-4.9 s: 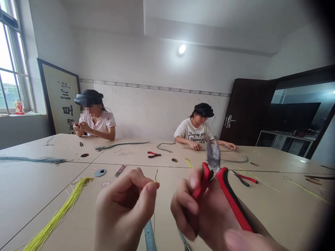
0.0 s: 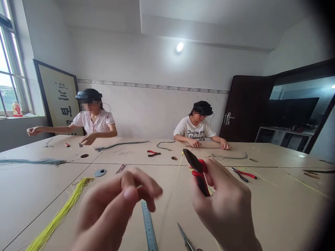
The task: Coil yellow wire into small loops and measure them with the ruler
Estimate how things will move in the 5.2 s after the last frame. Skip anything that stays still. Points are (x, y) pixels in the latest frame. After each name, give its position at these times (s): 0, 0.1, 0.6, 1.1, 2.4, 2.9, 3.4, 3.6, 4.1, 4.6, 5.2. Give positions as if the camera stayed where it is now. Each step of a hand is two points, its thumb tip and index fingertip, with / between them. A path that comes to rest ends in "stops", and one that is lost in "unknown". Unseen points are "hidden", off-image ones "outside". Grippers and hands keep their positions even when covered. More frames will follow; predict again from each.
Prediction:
red-handled pliers: (198, 171) (197, 175) (194, 174) (194, 175) hidden hidden (160, 216) stops
yellow wire with metal hook: (183, 153) (182, 157) (177, 160) (175, 161) (156, 175) (159, 176) (162, 180) (171, 188) (176, 193) (177, 194) (173, 192)
left hand: (145, 185)/(150, 216) (152, 173)/(153, 171) (172, 201)/(171, 214) (171, 228)/(174, 215) (151, 178)/(152, 193) (152, 179)/(153, 196) (150, 184)/(156, 196) (155, 189)/(164, 200) (160, 193)/(172, 206) (162, 194)/(172, 209) (170, 188)/(164, 212)
right hand: (202, 169)/(200, 184) (201, 173)/(199, 186) (199, 175)/(199, 191) (197, 176)/(196, 187) unknown

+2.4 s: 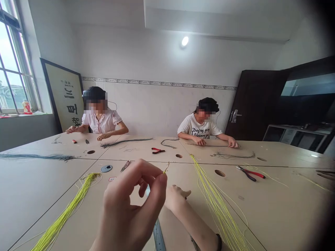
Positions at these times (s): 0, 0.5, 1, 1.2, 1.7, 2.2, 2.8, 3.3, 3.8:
yellow wire with metal hook: (165, 172) (168, 173) (172, 177) (180, 185) (186, 190) (187, 191) (183, 189) (176, 187) (177, 189)
left hand: (160, 175)/(161, 190) (160, 176)/(162, 192) (159, 180)/(166, 192) (164, 186)/(174, 196) (169, 189)/(182, 203) (171, 191)/(182, 206) (180, 185)/(174, 208) (174, 187)/(169, 206) (176, 193)/(168, 213)

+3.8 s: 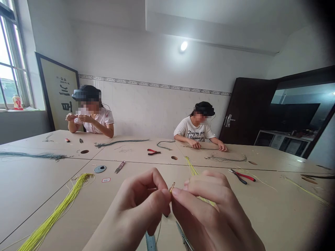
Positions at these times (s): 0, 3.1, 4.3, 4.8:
yellow wire with metal hook: (171, 190) (131, 165) (125, 155) (115, 145)
steel ruler: (151, 242) hidden outside outside
left hand: (170, 194)/(161, 214) (130, 152)/(130, 152) (127, 153)/(113, 160) (119, 148)/(114, 158)

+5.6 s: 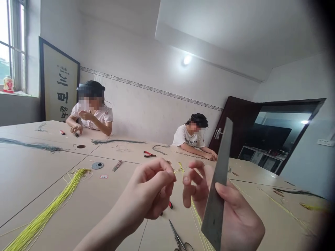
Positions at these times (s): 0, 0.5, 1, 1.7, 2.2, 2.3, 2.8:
yellow wire with metal hook: (175, 170) (175, 169) (188, 176) (182, 173) (186, 172) (187, 171) (181, 172)
steel ruler: (219, 181) (210, 144) (208, 136) (243, 160) (244, 171) (244, 172) (242, 185)
left hand: (173, 172)/(167, 183) (176, 170)/(170, 180) (188, 174)/(183, 188) (187, 174)/(177, 185) (188, 180)/(189, 189) (188, 178)/(189, 189) (184, 169)/(181, 184)
right hand: (218, 180)/(206, 183) (191, 163)/(186, 173) (192, 168)/(189, 176) (216, 163)/(210, 181) (212, 163)/(214, 183) (212, 163)/(217, 184) (212, 169)/(217, 192)

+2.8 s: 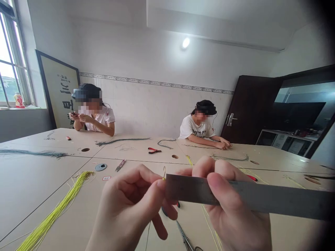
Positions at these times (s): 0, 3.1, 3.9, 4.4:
yellow wire with metal hook: (164, 178) (126, 148) (138, 152) (144, 183)
steel ruler: (256, 197) (228, 155) (223, 182) (201, 205)
left hand: (167, 174)/(164, 195) (123, 146)/(128, 155) (138, 150)/(141, 159) (143, 177)/(148, 190)
right hand: (207, 171)/(217, 204) (254, 140)/(234, 151) (179, 175)/(174, 175) (176, 200)/(159, 153)

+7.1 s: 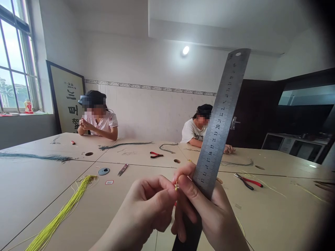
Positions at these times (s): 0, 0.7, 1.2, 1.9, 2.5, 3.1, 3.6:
yellow wire with metal hook: (176, 187) (167, 183) (164, 182) (168, 195) (173, 198) (164, 202) (175, 210)
steel ruler: (214, 148) (248, 195) (245, 191) (246, 202) (246, 203) (262, 225) (237, 138)
left hand: (182, 182)/(176, 206) (174, 182)/(161, 198) (161, 187)/(158, 206) (166, 191)/(161, 215) (161, 197)/(166, 220) (174, 201)/(155, 217) (193, 202)/(173, 222)
right hand: (178, 173)/(174, 188) (267, 162)/(232, 195) (291, 178)/(239, 190) (285, 181)/(253, 207) (281, 173)/(255, 205) (273, 183)/(259, 219) (179, 190)/(174, 192)

